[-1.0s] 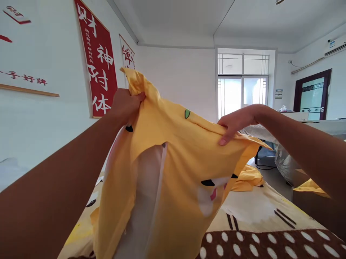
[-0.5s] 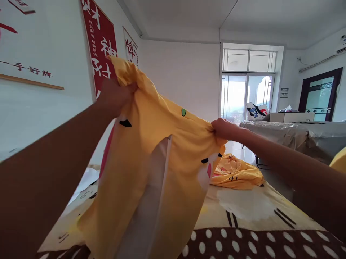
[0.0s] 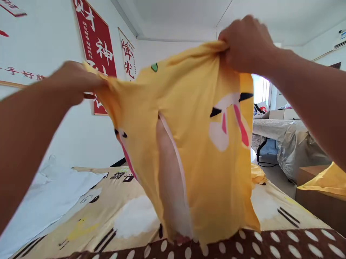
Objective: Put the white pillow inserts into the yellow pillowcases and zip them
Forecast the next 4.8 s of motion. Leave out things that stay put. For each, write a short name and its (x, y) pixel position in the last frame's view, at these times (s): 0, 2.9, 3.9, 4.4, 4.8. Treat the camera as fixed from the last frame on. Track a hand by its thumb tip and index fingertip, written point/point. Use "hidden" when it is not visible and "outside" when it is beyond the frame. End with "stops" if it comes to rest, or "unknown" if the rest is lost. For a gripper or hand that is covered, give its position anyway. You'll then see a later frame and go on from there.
yellow cartoon pillowcase: (192, 140) (148, 180) (196, 246) (186, 240) (179, 212)
white pillow insert: (173, 180) (177, 258) (188, 234) (176, 228) (176, 231)
right hand: (225, 59)/(220, 62) (292, 99)/(287, 103) unknown

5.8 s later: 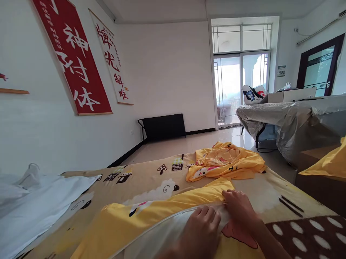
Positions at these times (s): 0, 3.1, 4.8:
yellow cartoon pillowcase: (168, 214) (178, 219) (177, 217)
right hand: (229, 197)/(225, 199) (231, 185)/(225, 180) (230, 188)/(224, 186)

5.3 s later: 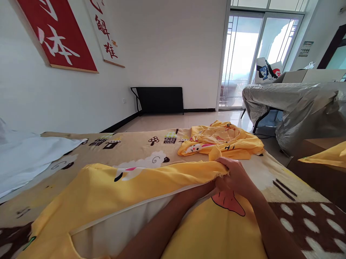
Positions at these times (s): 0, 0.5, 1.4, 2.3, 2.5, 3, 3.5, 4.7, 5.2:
right hand: (222, 175)/(214, 169) (224, 169)/(216, 164) (226, 164)/(219, 155) (224, 165)/(216, 161) (224, 165)/(215, 161) (224, 168)/(215, 164) (225, 167)/(214, 162) (218, 171)/(212, 174) (222, 168)/(214, 166)

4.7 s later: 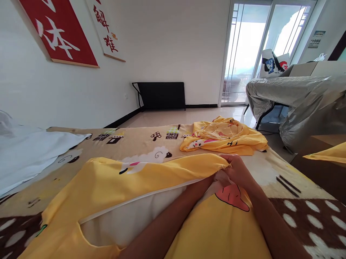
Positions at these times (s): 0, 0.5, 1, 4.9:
right hand: (221, 167)/(215, 169) (225, 163)/(216, 161) (221, 166)/(215, 168) outside/(305, 52)

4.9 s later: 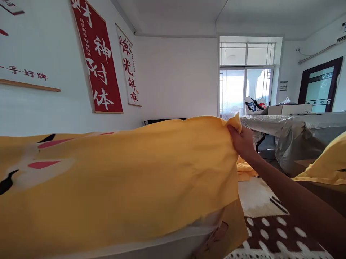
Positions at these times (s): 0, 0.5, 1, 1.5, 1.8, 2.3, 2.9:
yellow cartoon pillowcase: (130, 187) (161, 192) (176, 192) (164, 181) (166, 190) (172, 188) (171, 188)
white pillow insert: (157, 246) (157, 246) (149, 236) (150, 237) (159, 236) (168, 227) (178, 214)
right hand: (230, 128)/(233, 136) (204, 126)/(216, 135) (213, 209)/(205, 189) (219, 189)/(220, 192) (211, 205)/(205, 206) (201, 235)/(205, 243) (213, 241)/(218, 252)

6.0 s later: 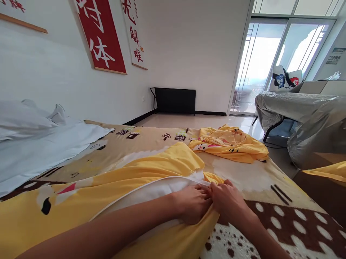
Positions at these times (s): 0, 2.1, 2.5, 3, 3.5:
yellow cartoon pillowcase: (124, 186) (135, 188) (136, 190) (137, 190) (134, 193)
white pillow insert: (146, 196) (143, 203) (145, 202) (145, 204) (145, 206)
left hand: (207, 215)/(215, 206) (207, 193)/(213, 188) (211, 192)/(213, 192) unknown
right hand: (218, 194)/(214, 196) (228, 192)/(224, 195) (227, 194)/(223, 197) (214, 182)/(217, 183) (218, 191)/(215, 184)

